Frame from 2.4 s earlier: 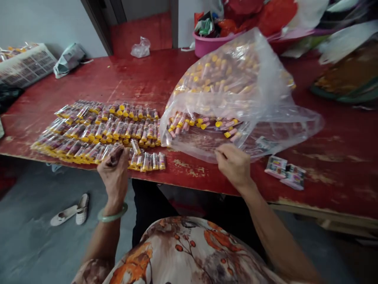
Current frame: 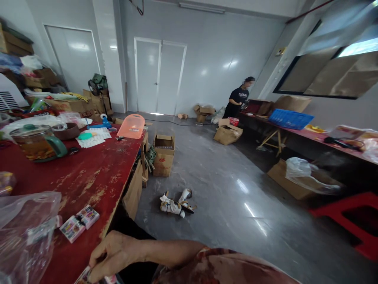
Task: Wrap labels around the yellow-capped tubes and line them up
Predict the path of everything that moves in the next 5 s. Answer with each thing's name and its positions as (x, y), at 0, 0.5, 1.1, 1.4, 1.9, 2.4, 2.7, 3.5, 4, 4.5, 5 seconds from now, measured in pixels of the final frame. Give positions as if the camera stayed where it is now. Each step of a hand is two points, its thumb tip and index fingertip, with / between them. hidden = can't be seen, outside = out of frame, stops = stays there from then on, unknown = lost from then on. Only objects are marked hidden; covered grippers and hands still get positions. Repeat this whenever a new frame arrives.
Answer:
yellow-capped tube: hidden (97, 262) outside outside outside outside outside outside outside hidden hidden
right hand: outside/(93, 276) (98, 262)/(99, 254) outside outside outside outside outside outside outside unknown

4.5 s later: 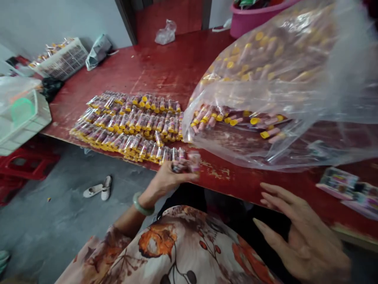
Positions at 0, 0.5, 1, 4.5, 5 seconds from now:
bunch of printed label sleeves: (180, 166) (144, 146) (151, 147) hidden hidden
yellow-capped tube: (194, 163) (181, 156) hidden hidden hidden
yellow-capped tube: hidden hidden hidden (367, 262) outside
left hand: (200, 178)/(195, 171) (150, 147)/(146, 153) (153, 149)/(149, 150) unknown

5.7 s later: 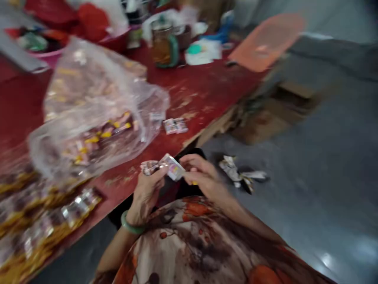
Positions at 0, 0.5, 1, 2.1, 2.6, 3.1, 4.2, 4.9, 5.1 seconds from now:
bunch of printed label sleeves: (149, 167) (119, 183) (117, 183) (118, 188) (122, 192) (120, 190) (127, 188) (129, 186) (133, 182)
yellow-capped tube: (193, 175) (158, 174) (156, 171) (166, 236) (160, 176) (160, 178) (158, 192) (159, 191) (166, 187)
left hand: (167, 168)/(157, 173) (135, 177)/(131, 184) (133, 177)/(130, 183) (133, 183)/(131, 189) (139, 189)/(138, 191) (135, 186)/(133, 193) (139, 184)/(139, 192) (145, 183)/(139, 194) (145, 177)/(147, 187)
right hand: (179, 174)/(177, 163) (148, 175)/(151, 169) (153, 166)/(149, 163) (166, 244)/(161, 243) (146, 189)/(150, 177) (159, 186)/(149, 176) (160, 194)/(154, 190) (160, 194)/(154, 193) (166, 191)/(161, 185)

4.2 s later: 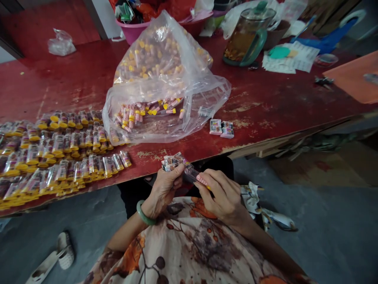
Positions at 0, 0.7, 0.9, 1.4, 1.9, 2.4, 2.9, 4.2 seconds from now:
bunch of printed label sleeves: (171, 163) (172, 162) (177, 160) (178, 165) (165, 164) (166, 156) (169, 163) (115, 174)
yellow-capped tube: (201, 180) (203, 179) (210, 179) (211, 181) (184, 166) (184, 162) (183, 163) (125, 161)
left hand: (187, 164)/(178, 171) (190, 166)/(177, 174) (193, 161)/(187, 170) (196, 168)/(187, 175) (183, 166)/(177, 169) (180, 157)/(175, 167) (184, 166)/(179, 169) (131, 168)/(129, 170)
right hand: (200, 183)/(198, 176) (202, 182)/(199, 178) (209, 183)/(208, 175) (210, 183)/(209, 176) (187, 173)/(184, 165) (193, 173)/(187, 163) (191, 170)/(186, 163) (170, 178)/(164, 176)

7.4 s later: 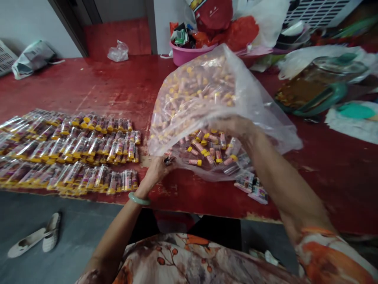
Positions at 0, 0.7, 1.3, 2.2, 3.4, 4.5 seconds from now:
bunch of printed label sleeves: (168, 161) (154, 184) (162, 191) (168, 197) (169, 210) (167, 213)
large clear plastic bag of tubes: (216, 113) (205, 124) stops
yellow-capped tube: hidden hidden (195, 200) (203, 234) (188, 219) (186, 222)
left hand: (176, 164)/(173, 165) (164, 186)/(167, 181) (179, 197)/(178, 190) (185, 203)/(182, 197) (190, 231)/(188, 207) (187, 233)/(185, 219)

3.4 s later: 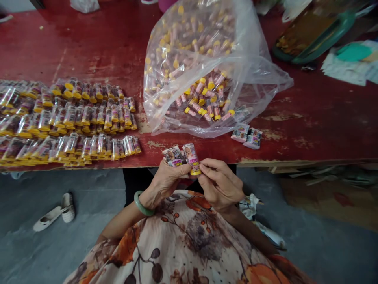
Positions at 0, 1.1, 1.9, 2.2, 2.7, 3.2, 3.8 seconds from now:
bunch of printed label sleeves: (174, 156) (172, 159) (87, 125) (79, 108) (114, 143) (149, 147) (154, 149)
yellow-capped tube: (192, 159) (191, 162) (106, 121) hidden hidden hidden hidden
left hand: (195, 165)/(190, 153) (192, 168)/(188, 162) (112, 125)/(111, 129) (91, 116)/(82, 118) (125, 137)/(126, 137) (166, 148)/(161, 144) (169, 151)/(165, 147)
right hand: (202, 171)/(197, 169) (201, 172)/(199, 172) (188, 173)/(186, 175) (189, 170)/(186, 172) (190, 108)/(191, 107) (177, 153)/(179, 150) (180, 154)/(182, 154)

